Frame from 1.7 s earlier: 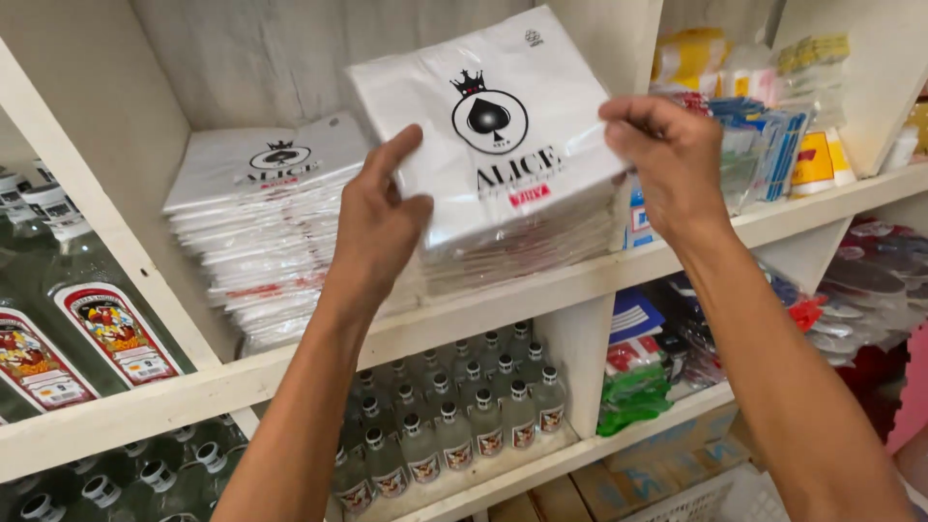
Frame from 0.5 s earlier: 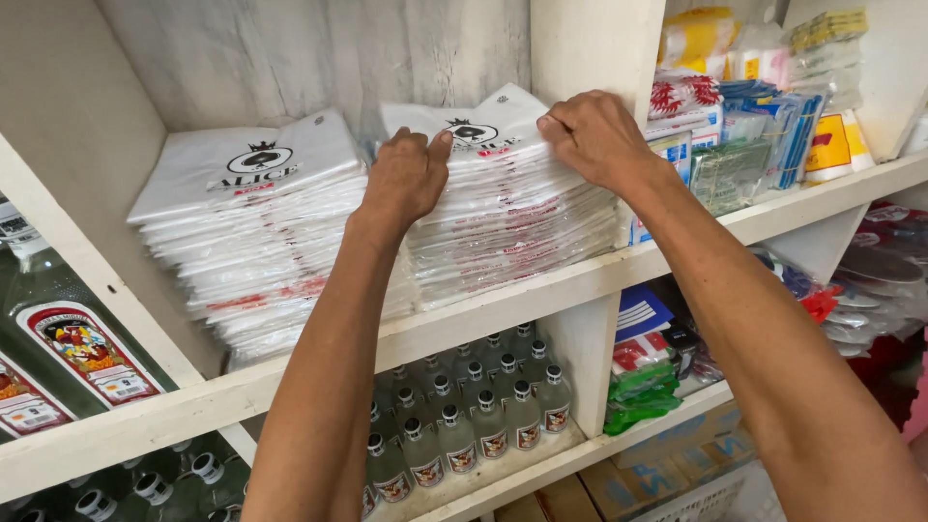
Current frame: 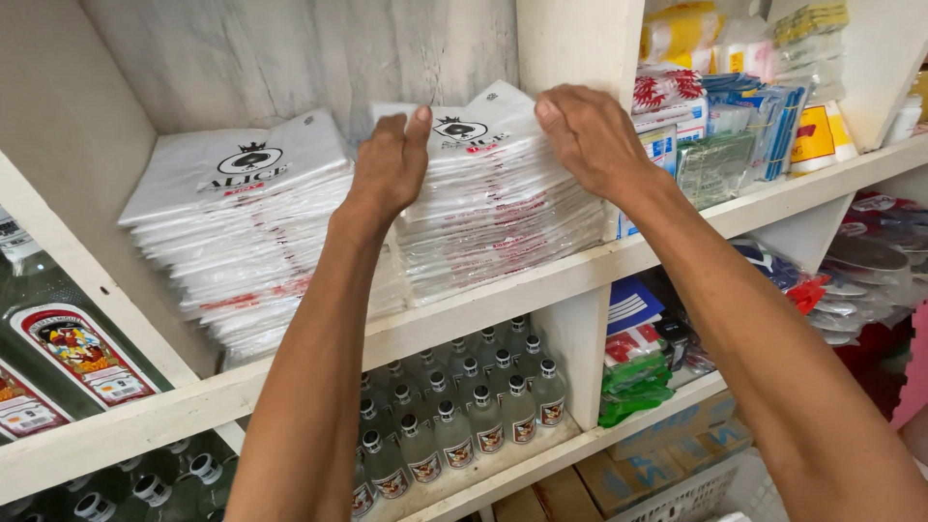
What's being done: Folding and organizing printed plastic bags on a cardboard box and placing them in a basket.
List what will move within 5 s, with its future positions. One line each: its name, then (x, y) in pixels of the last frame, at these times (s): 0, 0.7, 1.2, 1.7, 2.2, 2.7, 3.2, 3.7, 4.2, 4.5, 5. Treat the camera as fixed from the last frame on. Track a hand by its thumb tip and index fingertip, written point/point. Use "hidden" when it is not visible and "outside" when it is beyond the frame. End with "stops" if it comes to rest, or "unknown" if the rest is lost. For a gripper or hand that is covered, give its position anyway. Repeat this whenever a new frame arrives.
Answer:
left hand: (424, 109)/(409, 129) (496, 506)/(490, 472) outside outside outside outside outside outside outside outside outside
right hand: (544, 109)/(551, 123) (655, 383)/(646, 373) outside outside outside outside outside outside outside outside outside

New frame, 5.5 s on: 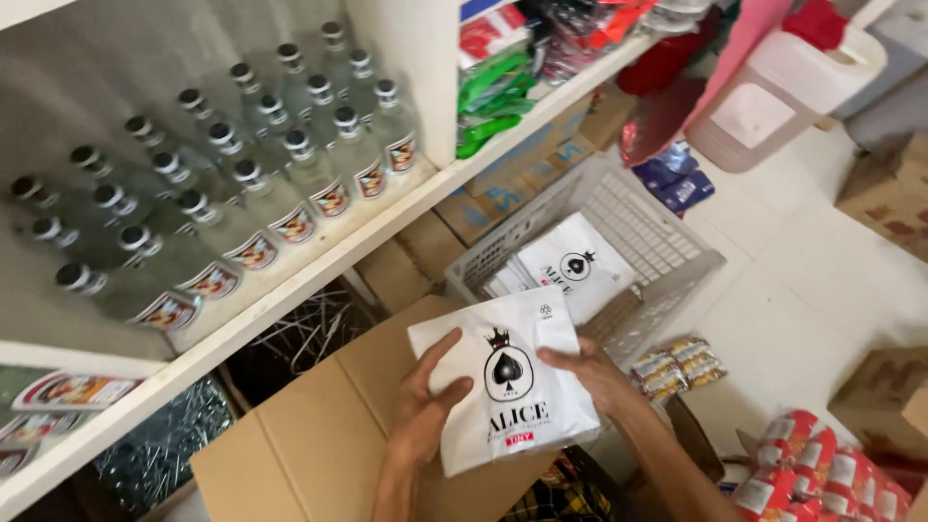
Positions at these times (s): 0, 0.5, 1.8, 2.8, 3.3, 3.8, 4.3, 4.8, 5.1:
white ALICE plastic bag pack: (505, 377) (571, 350) (507, 376) (391, 443) (396, 432) (401, 430) stops
left hand: (472, 383)/(461, 334) (539, 337)/(527, 286) (457, 400)/(459, 378) (405, 454)/(379, 416) (412, 453)/(371, 414) (406, 441)/(364, 417) (368, 412)/(329, 390) stops
right hand: (541, 360)/(531, 347) (613, 336)/(608, 320) (576, 393)/(572, 376) (424, 427)/(405, 401) (394, 467)/(378, 407) (390, 412)/(377, 367) (397, 447)/(375, 400) (393, 422)/(373, 381) (388, 406)/(376, 362)

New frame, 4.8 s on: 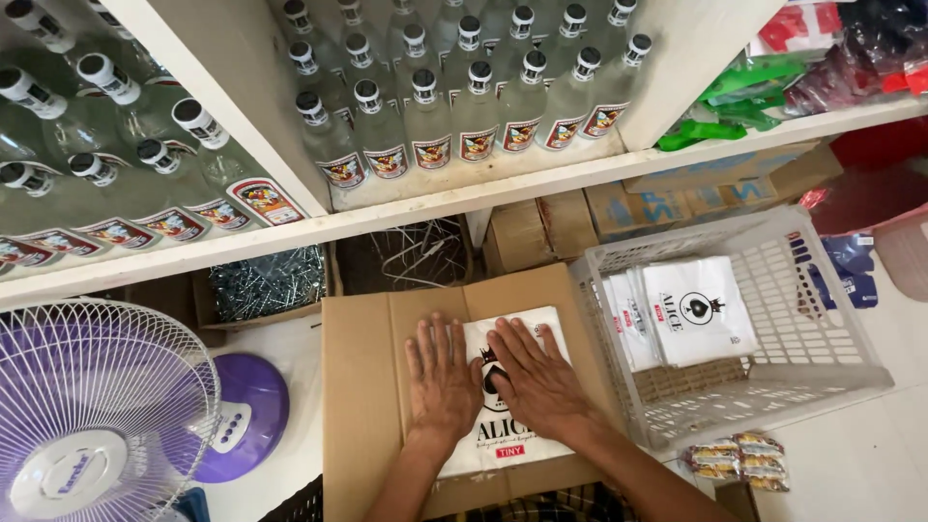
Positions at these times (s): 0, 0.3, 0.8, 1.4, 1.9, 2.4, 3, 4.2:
left hand: (477, 360)/(452, 323) (477, 362)/(451, 324) (499, 382)/(476, 335) (487, 370)/(470, 327) (487, 369)/(472, 327) (491, 372)/(476, 325) (487, 372)/(471, 329) (488, 385)/(470, 328)
right hand: (497, 380)/(495, 335) (498, 363)/(503, 318) (504, 361)/(508, 320) (496, 382)/(500, 333) (502, 355)/(514, 309) (511, 359)/(529, 313) (501, 363)/(511, 318) (513, 352)/(526, 314)

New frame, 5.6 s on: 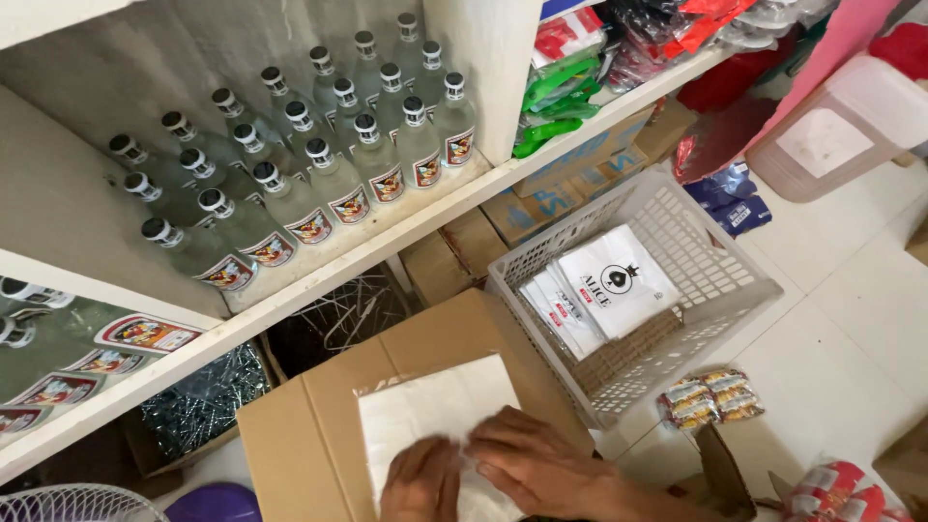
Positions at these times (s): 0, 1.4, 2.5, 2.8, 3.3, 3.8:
left hand: (455, 465)/(451, 447) (452, 427)/(416, 387) (474, 416)/(447, 371) (458, 408)/(432, 367) (437, 416)/(411, 381) (407, 416)/(386, 363)
right hand: (489, 489)/(476, 466) (490, 418)/(476, 379) (657, 387)/(712, 363) (633, 369)/(674, 337) (445, 413)/(438, 366) (462, 383)/(460, 338)

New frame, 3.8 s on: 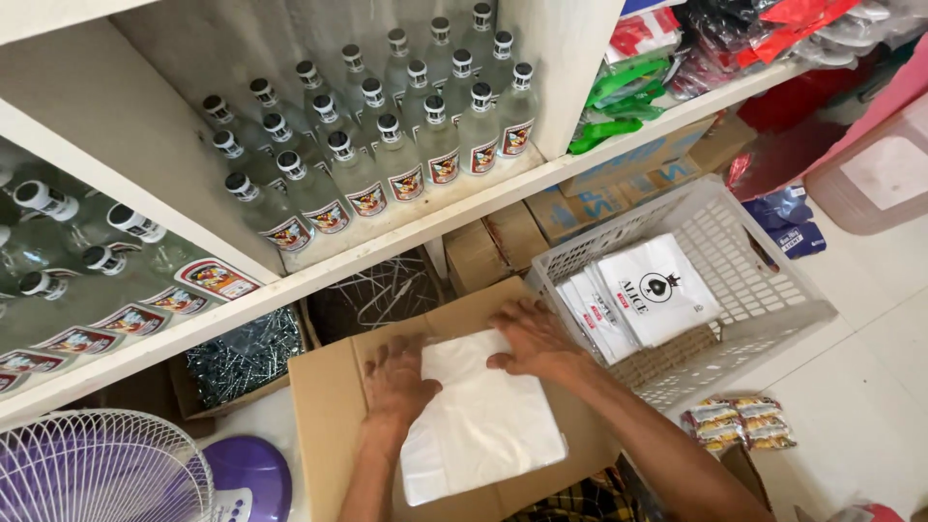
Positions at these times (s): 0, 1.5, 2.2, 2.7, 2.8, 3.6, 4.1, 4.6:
white ALICE plastic bag pack: (476, 413) (470, 399) (478, 401) (473, 402) (465, 415) (475, 403) (472, 384) (485, 328)
left hand: (436, 388)/(421, 335) (480, 433)/(441, 381) (444, 395)/(439, 322) (421, 471)/(427, 470) (425, 497)/(444, 489) (446, 487)/(462, 435) (451, 442)/(467, 433) (425, 342)/(411, 304)
right hand: (492, 364)/(494, 321) (481, 383)/(480, 335) (509, 356)/(517, 333) (564, 418)/(554, 416) (560, 437)/(549, 431) (567, 411)/(543, 396) (557, 370)/(553, 355) (547, 292)/(546, 274)

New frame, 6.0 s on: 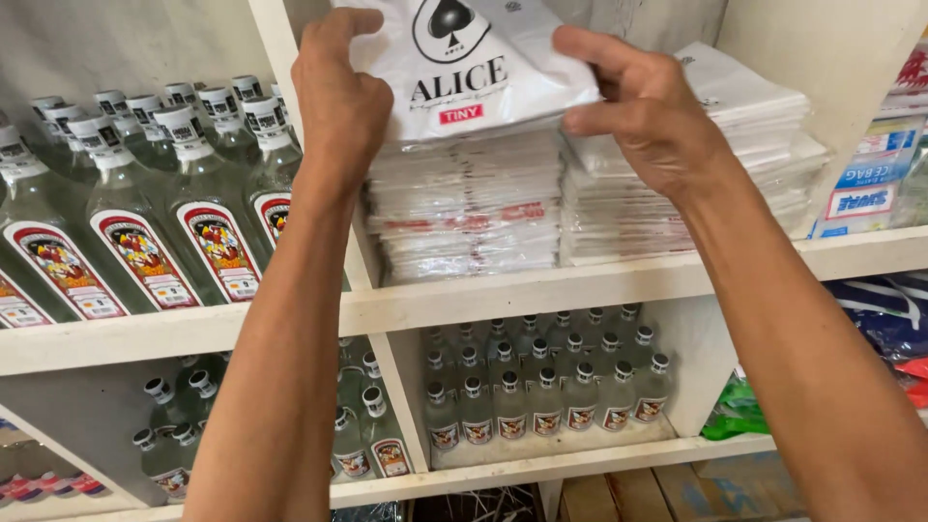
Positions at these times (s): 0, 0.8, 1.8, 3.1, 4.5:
white ALICE plastic bag pack: (461, 58) (438, 91) hidden hidden hidden
left hand: (355, 81)/(370, 21) (388, 132)/(405, 127) (499, 439)/(492, 403) outside outside
right hand: (576, 115)/(565, 41) (518, 123)/(509, 96) (646, 381)/(639, 366) outside outside

